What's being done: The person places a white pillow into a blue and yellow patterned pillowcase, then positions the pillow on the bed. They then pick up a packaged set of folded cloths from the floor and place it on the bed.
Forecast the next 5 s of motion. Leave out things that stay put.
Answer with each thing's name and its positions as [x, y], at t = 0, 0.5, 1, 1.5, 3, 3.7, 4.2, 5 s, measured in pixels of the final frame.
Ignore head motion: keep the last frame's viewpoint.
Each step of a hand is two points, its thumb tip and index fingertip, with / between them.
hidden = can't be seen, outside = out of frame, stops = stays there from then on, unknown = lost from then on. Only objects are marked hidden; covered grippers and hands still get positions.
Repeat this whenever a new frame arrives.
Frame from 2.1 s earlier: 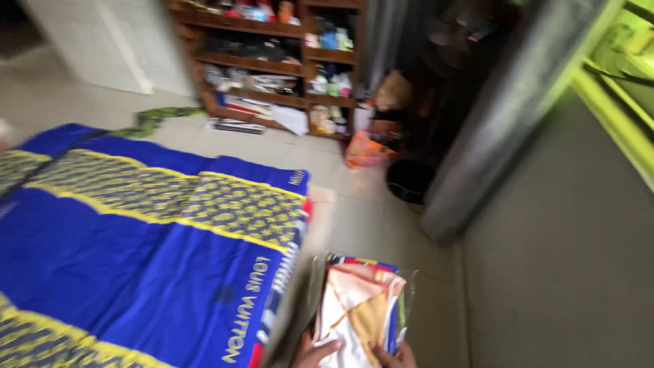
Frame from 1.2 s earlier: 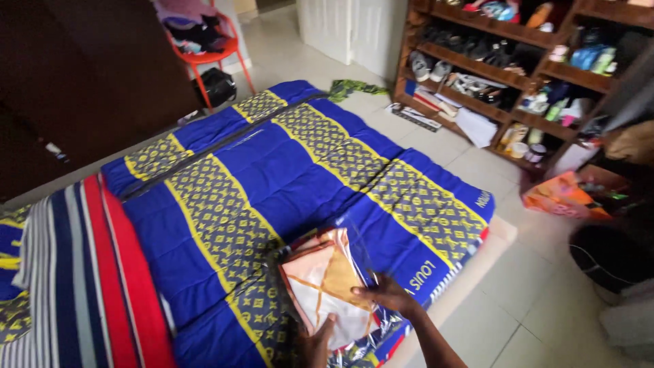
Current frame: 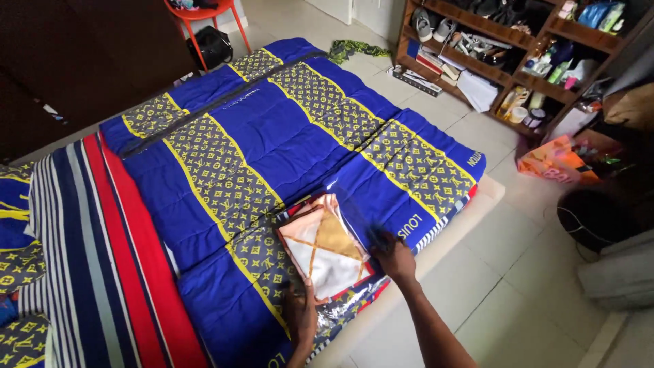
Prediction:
left hand: [309, 278]/[302, 287] [327, 276]/[321, 252] [319, 267]/[325, 242] [317, 228]/[317, 209] [319, 224]/[316, 204] [336, 234]/[347, 216] [333, 233]/[342, 215] [310, 232]/[296, 216]
right hand: [373, 248]/[382, 231] [338, 247]/[351, 231] [356, 242]/[363, 246] [349, 262]/[370, 252] [316, 268]/[329, 240] [321, 263]/[339, 236] [325, 273]/[343, 243] [345, 258]/[362, 241]

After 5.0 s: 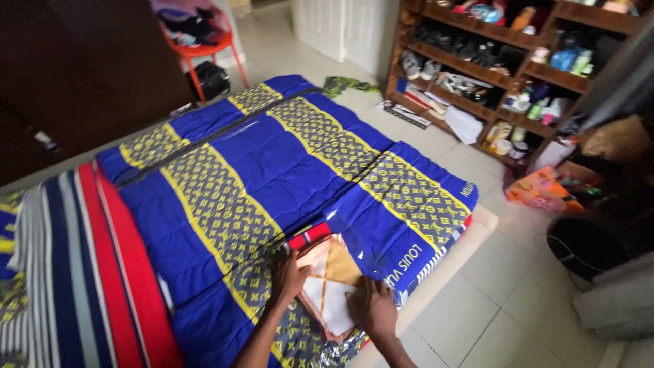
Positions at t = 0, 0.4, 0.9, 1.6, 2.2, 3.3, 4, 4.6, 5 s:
folded white, peach and gold cloth: [329, 284] [330, 287] [332, 289] [333, 292] [379, 292] [333, 284] [354, 267] [363, 263] [362, 265]
clear plastic package with red striped cloth: [331, 280] [331, 280] [331, 280] [331, 280] [323, 285] [302, 290] [283, 314] stops
left hand: [310, 267]/[297, 250] [311, 260]/[303, 254] [320, 303]/[313, 307] [331, 304]/[306, 273] [309, 304]/[290, 292] [282, 267]/[260, 265] [244, 306]/[223, 304] [247, 305]/[224, 304] [245, 303]/[223, 296]
right hand: [348, 294]/[365, 276] [352, 293]/[366, 288] [340, 277]/[362, 273] [328, 283]/[327, 275] [371, 289]/[381, 286] [324, 294]/[329, 263] [352, 255]/[353, 236] [334, 279]/[335, 259] [313, 305]/[314, 303]

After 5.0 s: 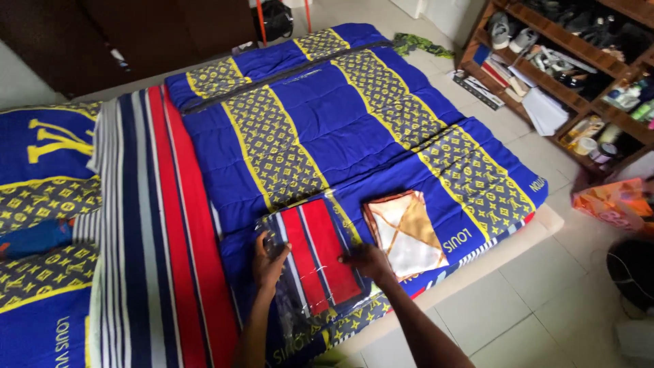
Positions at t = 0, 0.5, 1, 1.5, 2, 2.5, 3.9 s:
clear plastic package with red striped cloth: [315, 261] [313, 236] stops
left hand: [284, 242]/[264, 232] [292, 236]/[271, 210] [301, 282]/[304, 271] [286, 284]/[288, 282] [288, 283]/[290, 276] [275, 296]/[292, 287] [322, 300]/[318, 298]
right hand: [347, 260]/[348, 258] [340, 237]/[358, 217] [365, 261]/[364, 252] [369, 251]/[369, 236] [368, 243]/[368, 248] [374, 252]/[369, 243] [330, 275]/[334, 279]

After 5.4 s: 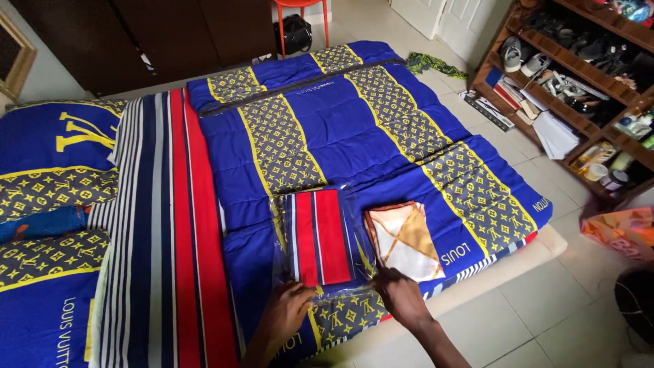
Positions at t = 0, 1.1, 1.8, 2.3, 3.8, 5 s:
clear plastic package with red striped cloth: [320, 240] [316, 247] [318, 243] [310, 222] [314, 226] [313, 227]
left hand: [310, 304]/[317, 296] [295, 360]/[294, 347] [305, 282]/[302, 275] [298, 255]/[290, 255] [330, 291]/[322, 261] [375, 286]/[376, 271]
right hand: [383, 287]/[370, 287] [392, 345]/[379, 329] [344, 291]/[358, 269] [347, 251]/[363, 235] [334, 287]/[334, 256] [412, 243]/[417, 227]

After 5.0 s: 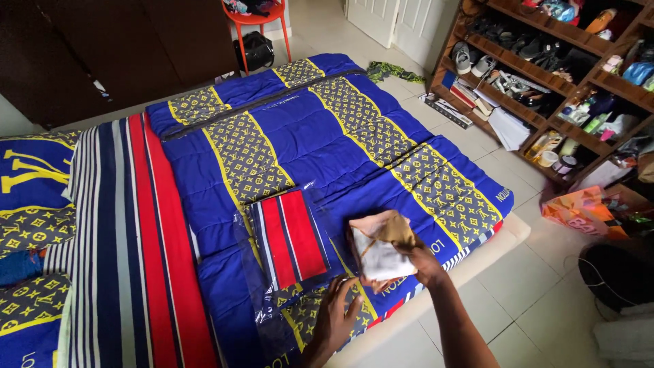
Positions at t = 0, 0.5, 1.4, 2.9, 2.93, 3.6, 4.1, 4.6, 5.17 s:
folded white, peach and gold cloth: [381, 247] [376, 279] [360, 297] [383, 264] [385, 265] [389, 308] [369, 327] [327, 338] [316, 302]
left hand: [359, 295]/[359, 279] [342, 268]/[351, 259] [329, 275]/[329, 272] [368, 313]/[359, 284] [365, 313]/[357, 284] [312, 298]/[305, 299] [302, 300]/[301, 299] [301, 293]/[305, 291] [304, 299]/[309, 291]
right hand: [391, 247]/[393, 230] [398, 286]/[404, 251] [379, 269]/[393, 242] [390, 254]/[382, 254] [391, 255]/[383, 257] [390, 298]/[387, 280] [369, 321]/[363, 301] [328, 349]/[323, 327] [311, 312]/[314, 285]

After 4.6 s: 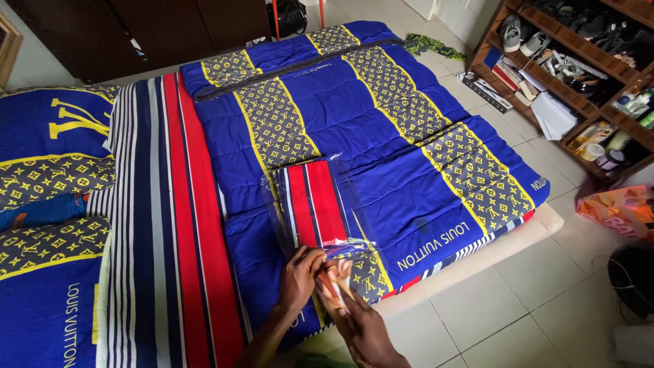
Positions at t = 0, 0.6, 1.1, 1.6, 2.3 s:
folded white, peach and gold cloth: [341, 302] [334, 267] [318, 232] [312, 208] [318, 217]
clear plastic package with red striped cloth: [315, 210] [315, 211] [310, 206] [302, 199] [301, 197]
right hand: [342, 312]/[338, 291] [329, 275]/[333, 251] [314, 246]/[309, 218] [294, 217]/[298, 194] [334, 221]/[331, 197]

